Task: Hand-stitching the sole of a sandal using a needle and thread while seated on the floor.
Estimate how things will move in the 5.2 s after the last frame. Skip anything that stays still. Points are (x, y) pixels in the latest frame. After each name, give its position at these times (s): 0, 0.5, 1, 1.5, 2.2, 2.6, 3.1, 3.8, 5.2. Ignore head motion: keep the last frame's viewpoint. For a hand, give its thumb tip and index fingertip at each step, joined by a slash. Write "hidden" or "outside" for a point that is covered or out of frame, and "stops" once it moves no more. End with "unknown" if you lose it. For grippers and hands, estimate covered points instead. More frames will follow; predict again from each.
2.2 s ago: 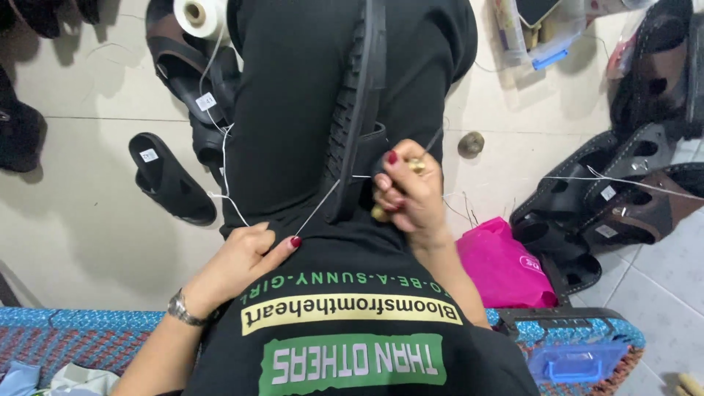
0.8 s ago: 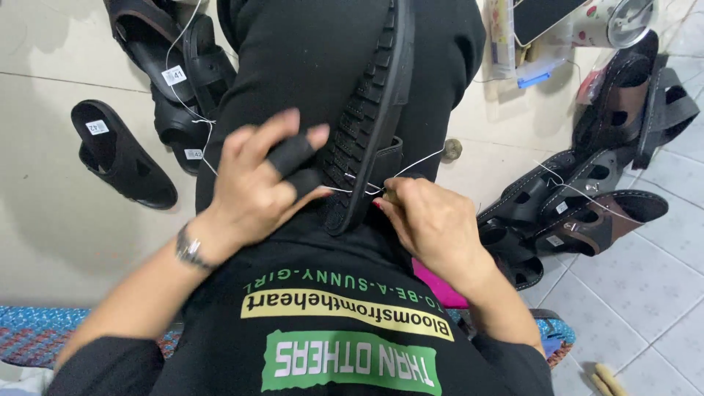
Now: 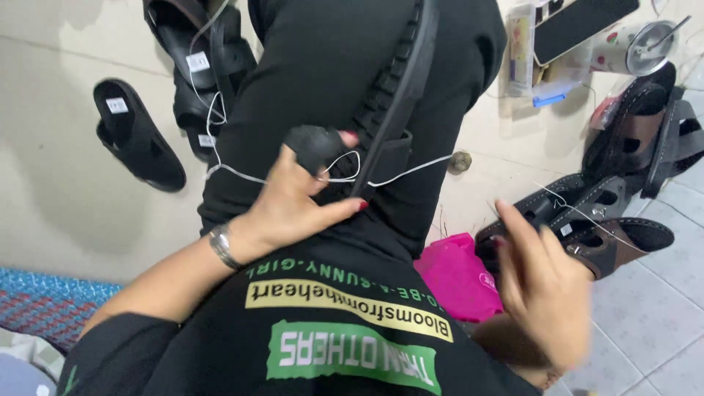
black sandal with treaded sole: (391, 116) (391, 117) (388, 118) (379, 123) (373, 117) (388, 122) (413, 136) stops
wooden-handled stitching awl: (523, 247) (423, 192) (392, 187) (392, 185) (428, 204) (406, 202) (426, 195) (458, 184) (428, 215)
white stitching thread: (357, 176) (364, 184) (364, 184) (357, 182) (362, 180) (371, 178) (383, 169) (379, 174) (355, 200)
left hand: (350, 205)/(352, 140) (328, 218)/(368, 112) (343, 221)/(376, 112) (335, 193)/(338, 172) (353, 223)/(345, 135) (332, 197)/(330, 150) (144, 90)/(112, 51) (355, 180)/(311, 178) (65, 89)/(51, 85)
right hand: (503, 245)/(505, 201) (413, 203)/(390, 169) (385, 190)/(380, 171) (386, 187)/(383, 176) (394, 224)/(391, 216) (408, 188)/(400, 179) unknown

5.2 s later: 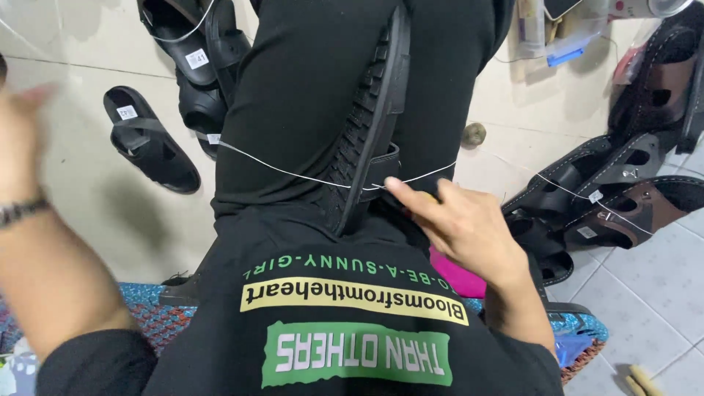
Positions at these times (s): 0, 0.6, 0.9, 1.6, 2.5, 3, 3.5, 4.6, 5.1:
black sandal with treaded sole: (372, 123) (362, 106) (371, 113) (368, 112) (379, 116) (367, 112) (367, 112) (371, 114) (377, 114)
wooden-handled stitching awl: (427, 198) (407, 186) (381, 190) (381, 188) (431, 213) (662, 235) (468, 195) (424, 177) (426, 173)
white stitching thread: (357, 188) (350, 185) (350, 185) (344, 179) (362, 180) (372, 176) (370, 174) stops
left hand: (54, 89)/(40, 86) (334, 211)/(361, 111) (331, 212)/(366, 117) (340, 203)/(330, 179) (356, 218)/(348, 133) (264, 150)/(269, 132) (341, 189)/(312, 189) (334, 194)/(349, 86) (350, 200)/(370, 94)
right hand: (420, 211)/(398, 176) (405, 200)/(371, 168) (375, 201)/(364, 171) (379, 188)/(370, 173) (428, 222)/(410, 213) (622, 234)/outside (458, 200)/(463, 172) (415, 190)/(390, 159) (418, 186)/(393, 158)

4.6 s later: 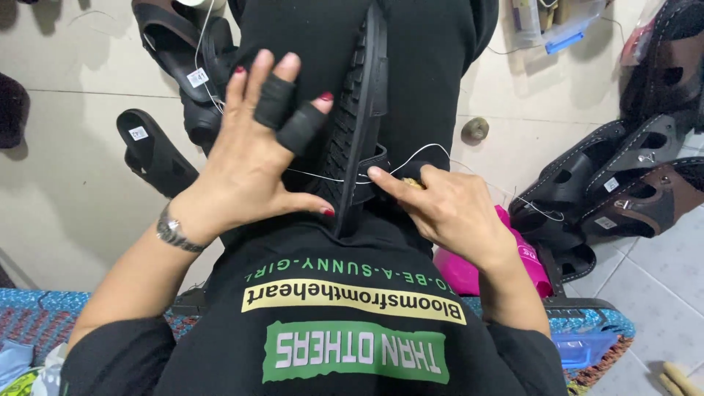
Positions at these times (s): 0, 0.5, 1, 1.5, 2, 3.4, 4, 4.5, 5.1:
wooden-handled stitching awl: (409, 184) (412, 180) (381, 187) (382, 187) (447, 226) hidden (439, 145) (410, 182) (392, 184)
white stitching thread: (357, 181) (357, 181) (357, 181) (349, 179) (350, 181) (327, 168) (345, 173) (351, 178) (351, 178)
left hand: (323, 206)/(325, 100) (340, 211)/(349, 105) (346, 213)/(358, 119) (326, 193)/(332, 177) (329, 217)/(299, 145) (278, 174)/(288, 140) (314, 216)/(274, 228) (318, 204)/(316, 102) (345, 211)/(354, 117)
right hand: (403, 197)/(374, 168) (406, 193)/(377, 167) (380, 190)/(364, 161) (377, 187)/(371, 173) (414, 233)/(421, 189) (589, 227)/(592, 222) (411, 128)/(416, 135) (401, 196)/(372, 167) (392, 198)/(361, 166)

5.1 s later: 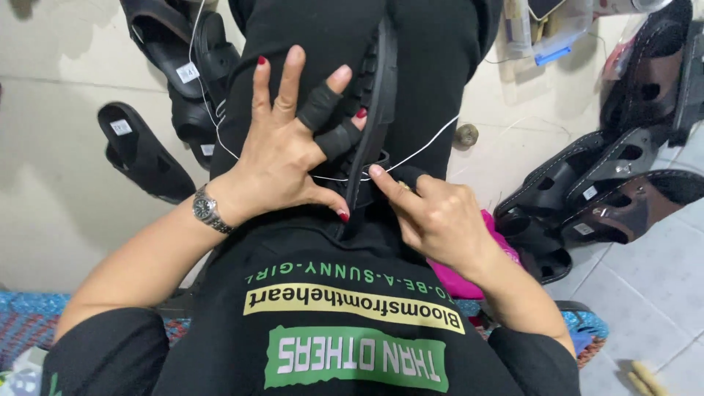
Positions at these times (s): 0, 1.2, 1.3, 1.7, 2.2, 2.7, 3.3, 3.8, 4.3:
black sandal with treaded sole: (368, 126) (373, 125) (382, 126) (392, 127) (372, 128) (372, 128) (372, 128) (377, 129) (373, 134)
wooden-handled stitching awl: (404, 187) (451, 216) (443, 211) (454, 209) outside (453, 212) (510, 145) (424, 178) (385, 183)
white stitching thread: (356, 179) (365, 169) (374, 174) (386, 174) (376, 166) (373, 182) (372, 171) (362, 176) (362, 176)
left hand: (353, 213)/(367, 116) (338, 219)/(297, 123) (354, 227)/(331, 137) (371, 226)/(346, 169) (148, 96)/(130, 72) (320, 209)/(310, 244) (159, 121)/(132, 144) (338, 207)/(367, 107) (338, 210)/(357, 109)
right hand: (402, 201)/(373, 167) (411, 227)/(424, 185) (401, 209)/(407, 201) (442, 210)/(430, 185) outside (416, 217)/(415, 210) (509, 151)/(504, 136) (419, 193)/(387, 162) (373, 189)/(366, 164)

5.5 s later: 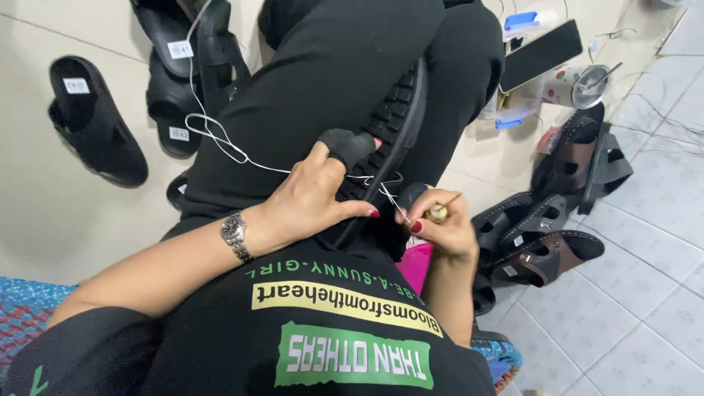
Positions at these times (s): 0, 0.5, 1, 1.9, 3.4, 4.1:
black sandal with treaded sole: (388, 148) (396, 151) (393, 148) (393, 136) (387, 142) (395, 130)
wooden-handled stitching awl: (437, 212) (418, 213) (427, 199) (444, 172) (429, 188) (401, 178)
white stitching thread: (378, 184) (387, 180) (377, 177) (398, 158) (353, 177) (368, 170)
left hand: (377, 212)/(353, 169) (360, 190)/(352, 173) (278, 131)/(286, 114) (371, 226)/(326, 208) (96, 54)/(21, 8) (349, 202)/(397, 113)
right hand: (415, 231)/(416, 226) (428, 193)/(425, 184) (640, 290)/(649, 268) (436, 144)/(430, 160) (419, 197)/(401, 168) (396, 185)/(394, 161)

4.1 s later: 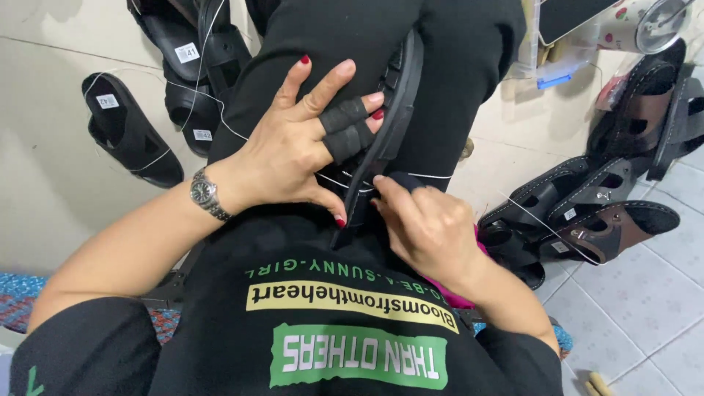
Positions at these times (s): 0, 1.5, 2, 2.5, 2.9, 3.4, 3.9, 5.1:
wooden-handled stitching awl: (391, 194) (467, 221) (647, 239) (467, 190) (452, 179) (434, 196) (431, 198) (414, 185)
white stitching thread: (354, 188) (377, 194) (375, 185) (377, 185) (380, 181) (373, 188) (373, 188) (373, 180)
left hand: (339, 222)/(378, 120) (368, 226)/(363, 142) (252, 148)/(244, 151) (346, 220)/(334, 204) (346, 200)/(304, 200) (272, 148)/(240, 58) (357, 212)/(392, 114) (314, 198)/(332, 170)
right hand: (388, 201)/(379, 177) (436, 240)/(432, 236) (647, 225)/(656, 220) (507, 192)/(497, 168) (429, 182)/(427, 182) (424, 208)/(407, 176) (423, 205)/(400, 178) (403, 188)/(404, 173)

